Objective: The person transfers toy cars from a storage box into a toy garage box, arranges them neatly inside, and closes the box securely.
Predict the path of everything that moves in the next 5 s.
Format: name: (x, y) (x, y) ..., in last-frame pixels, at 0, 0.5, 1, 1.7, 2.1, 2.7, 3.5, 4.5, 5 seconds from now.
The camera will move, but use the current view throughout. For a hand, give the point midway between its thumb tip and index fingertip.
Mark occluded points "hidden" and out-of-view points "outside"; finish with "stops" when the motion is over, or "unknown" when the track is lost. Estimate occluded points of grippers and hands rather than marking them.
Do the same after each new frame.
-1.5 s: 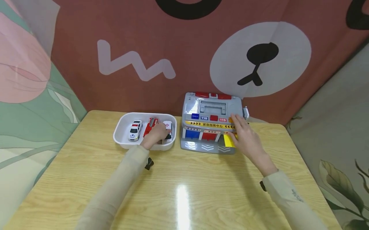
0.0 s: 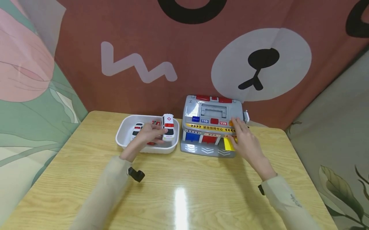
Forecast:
white toy ambulance: (168, 127) (173, 142) (177, 153) (191, 160) (199, 160) (211, 160) (224, 161) (230, 159) (230, 156)
left hand: (166, 131) (171, 147) (175, 157) (189, 163) (196, 164) (210, 165) (221, 165) (226, 163) (227, 160)
right hand: (232, 127) (231, 128) (232, 127) (233, 127) (234, 128) (239, 128) stops

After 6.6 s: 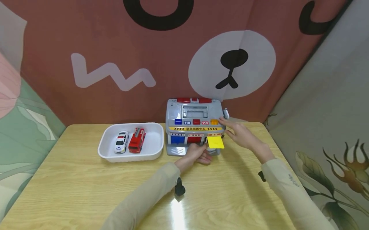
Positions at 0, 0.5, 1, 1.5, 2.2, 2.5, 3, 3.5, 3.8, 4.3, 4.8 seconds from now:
yellow toy garage door: (216, 142) (216, 142) (216, 142) (216, 142) (216, 142) (216, 142) (216, 142) (213, 145) (210, 143) (208, 141) (207, 140)
left hand: (210, 149) (210, 144) (208, 138) (198, 137) (175, 129) (180, 123) stops
right hand: (222, 126) (223, 126) (223, 126) (222, 126) (220, 126) (218, 126) (214, 126) (208, 129) stops

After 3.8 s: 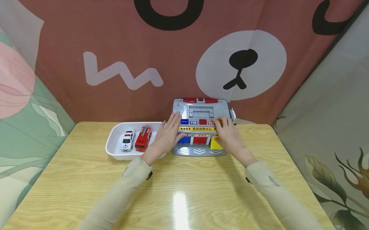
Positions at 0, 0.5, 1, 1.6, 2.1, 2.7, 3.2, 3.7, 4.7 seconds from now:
right hand: (215, 129) (214, 128) (215, 128) (214, 129) (211, 129) (203, 126) (202, 125) unknown

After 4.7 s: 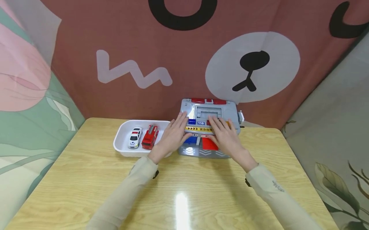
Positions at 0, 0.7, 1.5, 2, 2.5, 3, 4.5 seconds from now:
left hand: (192, 125) (192, 125) (189, 125) (173, 125) (159, 122) (147, 124) (157, 142)
right hand: (210, 127) (219, 130) stops

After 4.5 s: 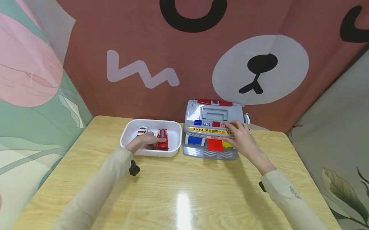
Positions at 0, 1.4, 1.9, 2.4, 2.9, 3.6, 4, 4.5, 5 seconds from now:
red toy fire truck: (163, 139) (167, 132) (173, 138) (177, 146) (184, 159) (197, 159) (200, 157) (207, 154) (214, 156)
left hand: (163, 141) (168, 135) (172, 142) (177, 151) (184, 162) (196, 163) (201, 162) (207, 160) (214, 158)

